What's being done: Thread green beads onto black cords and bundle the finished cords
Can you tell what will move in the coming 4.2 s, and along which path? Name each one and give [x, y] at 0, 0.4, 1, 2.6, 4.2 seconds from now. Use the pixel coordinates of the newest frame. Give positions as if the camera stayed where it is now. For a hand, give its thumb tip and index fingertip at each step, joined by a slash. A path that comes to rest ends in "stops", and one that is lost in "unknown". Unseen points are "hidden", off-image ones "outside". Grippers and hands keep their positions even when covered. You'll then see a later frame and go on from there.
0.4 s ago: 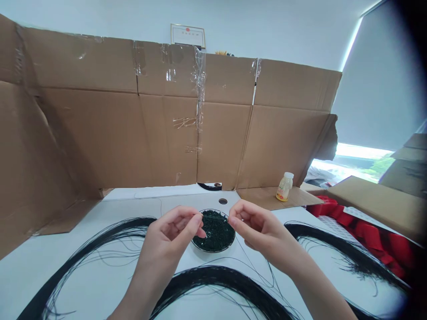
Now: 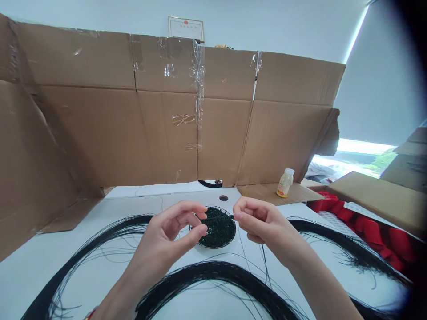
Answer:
black cord with green beads: [230, 215] [225, 221] [226, 225] [219, 234] [212, 271]
left hand: [208, 224]/[206, 217] [210, 235]/[210, 230] [213, 247]/[213, 243] [212, 249]/[214, 238] outside
right hand: [228, 213]/[239, 225] [226, 219]/[238, 228] [223, 227]/[236, 229] [212, 239]/[223, 240] [280, 281]/[281, 294]

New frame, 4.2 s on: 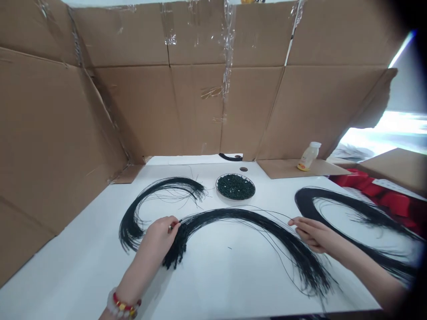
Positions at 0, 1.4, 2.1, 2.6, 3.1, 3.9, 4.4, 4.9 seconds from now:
thin black cord: hidden [143, 226] hidden hidden [229, 237] [252, 221] [243, 213] [238, 204]
thin black cord: hidden hidden hidden hidden hidden [328, 223] [327, 219] [311, 177]
left hand: [178, 224]/[179, 231] [139, 234]/[149, 222] [147, 231]/[148, 224] [136, 230]/[146, 218] [174, 200]/[170, 195] [248, 221]/[248, 229] [239, 211]/[239, 220] [235, 203]/[234, 210]
right hand: [290, 215]/[289, 226] [137, 238]/[142, 233] unknown

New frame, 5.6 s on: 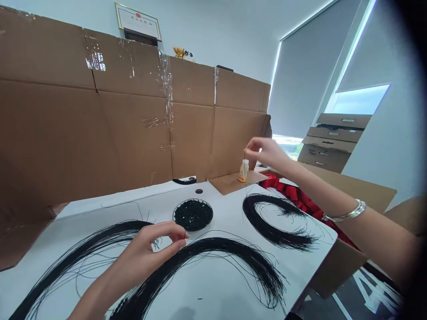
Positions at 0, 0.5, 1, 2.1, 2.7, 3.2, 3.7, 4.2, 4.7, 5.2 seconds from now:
thin black cord: [187, 237] [175, 216] [169, 213] [171, 213] [177, 224] [178, 225] [164, 217] [174, 214] [183, 218] [182, 220]
thin black cord: [244, 165] [188, 201] [173, 213] [175, 216] [179, 224] [179, 225] [169, 216] [174, 214] [183, 218] [184, 219]
left hand: [187, 238]/[187, 247] [178, 214]/[174, 217] [171, 212]/[171, 216] [174, 214]/[175, 219] [176, 223]/[175, 231] [176, 224]/[177, 231] unknown
right hand: [243, 151]/[248, 153] [189, 193]/[194, 197] [171, 215]/[174, 220] [171, 219]/[176, 223] [176, 230]/[186, 227] [178, 234]/[188, 229] [204, 214]/[211, 222] [241, 206]/[236, 195] [185, 224]/[189, 224] [186, 225]/[187, 225]

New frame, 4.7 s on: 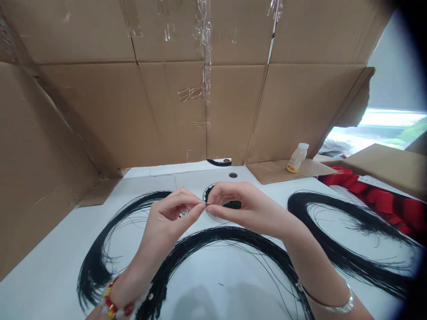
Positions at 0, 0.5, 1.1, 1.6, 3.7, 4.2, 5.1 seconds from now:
thin black cord: [206, 205] [204, 208] [263, 167] [280, 156] [281, 174] [276, 173] [268, 171]
thin black cord: [206, 205] [206, 208] [263, 168] [280, 158] [282, 176] [276, 175] [268, 173]
left hand: [206, 205]/[205, 215] [201, 209]/[206, 215] [215, 222]/[214, 229] [215, 210]/[214, 208] outside unknown
right hand: [207, 214]/[212, 214] [207, 217]/[210, 215] [264, 169]/[265, 176] [284, 160]/[285, 168] [286, 179]/[287, 188] unknown

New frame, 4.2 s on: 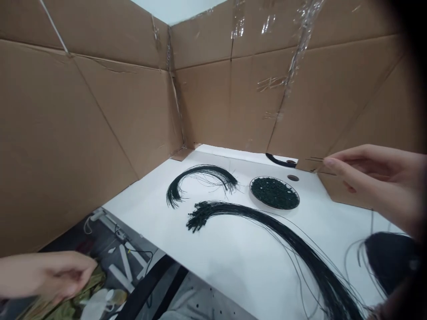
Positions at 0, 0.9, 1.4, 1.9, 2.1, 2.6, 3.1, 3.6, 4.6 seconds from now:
thin black cord: [333, 156] [327, 156] [341, 152] [351, 154] [351, 155] [357, 155] [345, 155] [351, 156] [274, 149]
thin black cord: [332, 158] [326, 158] [340, 153] [350, 156] [351, 156] [356, 157] [344, 156] [350, 158] [274, 150]
pair of dark green beads: hidden hidden [267, 187] [252, 241] [246, 246] stops
small dark green bead: hidden hidden hidden hidden hidden hidden [267, 188] [268, 194] [258, 158]

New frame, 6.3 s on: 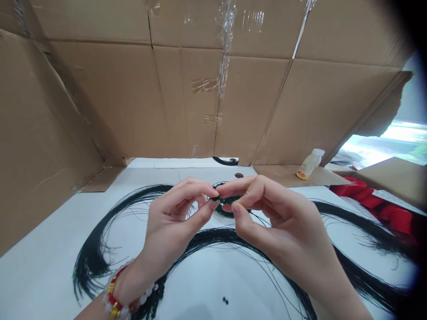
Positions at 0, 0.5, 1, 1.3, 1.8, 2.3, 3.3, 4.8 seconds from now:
thin black cord: [230, 205] [229, 206] [231, 206] [231, 206] [227, 207] [226, 206] [223, 208] [222, 210]
right hand: [230, 210]/[243, 221] [228, 210]/[243, 221] [231, 211]/[245, 223] [231, 211]/[246, 222] [229, 212]/[240, 220] [228, 209]/[240, 219] [223, 215]/[242, 225] [225, 217]/[239, 225]

